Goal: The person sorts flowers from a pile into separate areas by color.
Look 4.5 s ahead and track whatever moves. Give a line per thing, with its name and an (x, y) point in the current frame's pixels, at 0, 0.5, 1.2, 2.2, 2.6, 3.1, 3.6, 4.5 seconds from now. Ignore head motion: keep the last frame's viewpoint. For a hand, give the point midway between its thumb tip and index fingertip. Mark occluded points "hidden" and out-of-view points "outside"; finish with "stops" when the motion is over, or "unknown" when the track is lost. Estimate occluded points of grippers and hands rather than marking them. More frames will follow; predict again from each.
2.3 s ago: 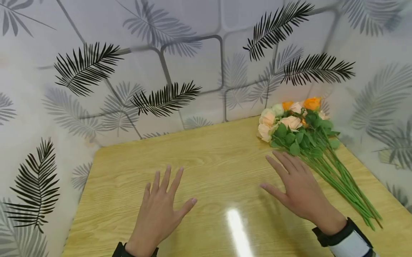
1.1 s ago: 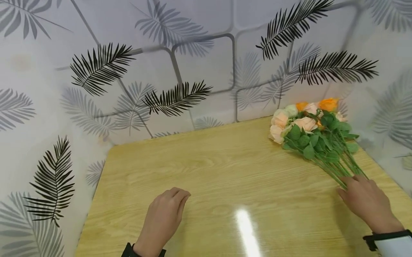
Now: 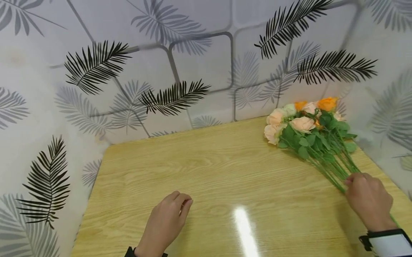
peach rose: (311, 148) (318, 139) (320, 125) (255, 131) (236, 140) (222, 146) (221, 149) (214, 153)
left hand: (194, 197) (193, 198) (193, 199) (206, 197) (221, 196) (232, 191) (231, 187) (229, 189)
right hand: (339, 179) (341, 175) (327, 165) (269, 177) (258, 186) (243, 198) (234, 203) (228, 203)

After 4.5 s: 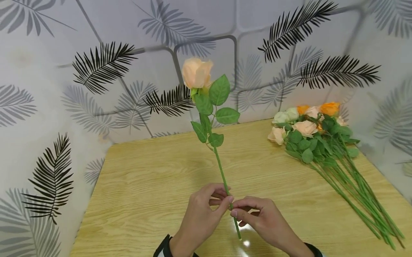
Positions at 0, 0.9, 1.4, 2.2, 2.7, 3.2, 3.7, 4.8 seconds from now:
peach rose: (216, 153) (197, 150) (179, 157) (153, 168) (143, 174) (133, 180) (119, 189) (110, 199)
left hand: (230, 190) (212, 186) (194, 188) (170, 195) (160, 199) (148, 204) (134, 211) (122, 219)
right hand: (229, 204) (274, 184) (305, 179) (322, 184) (327, 188) (331, 189) (334, 191) (338, 189)

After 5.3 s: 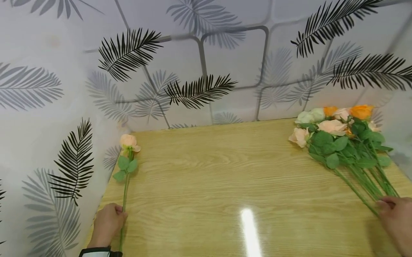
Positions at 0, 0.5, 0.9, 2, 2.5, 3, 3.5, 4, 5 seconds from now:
peach rose: (362, 163) (367, 164) (377, 162) (381, 163) (360, 157) (345, 154) (325, 155) (294, 154) (254, 158)
left hand: (132, 206) (126, 205) (124, 206) (133, 196) (157, 176) (177, 172) (196, 173) (211, 176) (239, 185)
right hand: (370, 194) (382, 195) (393, 195) (385, 185) (362, 180) (351, 178) (330, 181) (306, 186) (274, 191)

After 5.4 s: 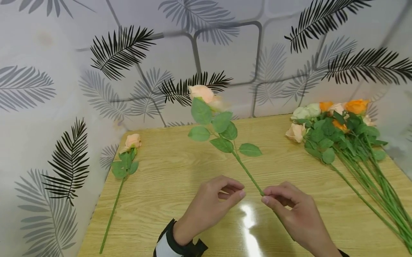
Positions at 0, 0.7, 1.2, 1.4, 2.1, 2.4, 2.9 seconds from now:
peach rose: (237, 157) (230, 161) (230, 159) (227, 158) (220, 155) (217, 157) (208, 159)
left hand: (243, 186) (248, 185) (247, 186) (244, 184) (232, 176) (227, 176) (218, 175)
right hand: (259, 191) (253, 196) (248, 199) (250, 200) (308, 186) (337, 185) (347, 191)

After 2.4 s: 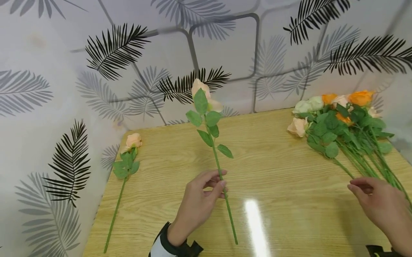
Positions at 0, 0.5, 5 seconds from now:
peach rose: (216, 156) (207, 157) (135, 178)
left hand: (226, 175) (217, 174) (137, 186)
right hand: (340, 180) (351, 186) unknown

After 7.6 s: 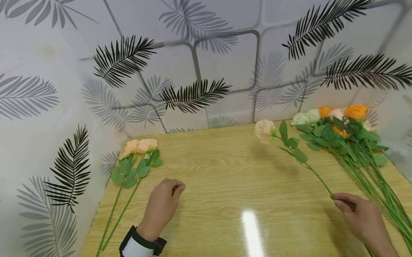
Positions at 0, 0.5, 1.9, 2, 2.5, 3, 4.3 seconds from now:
peach rose: (309, 167) (285, 164) (229, 164) (229, 164) (228, 163) (229, 163) (230, 160)
left hand: (187, 183) (207, 180) (238, 176) (238, 176) (238, 180) stops
right hand: (325, 192) (300, 189) (250, 189) (248, 190) (244, 194) (241, 195) (245, 197)

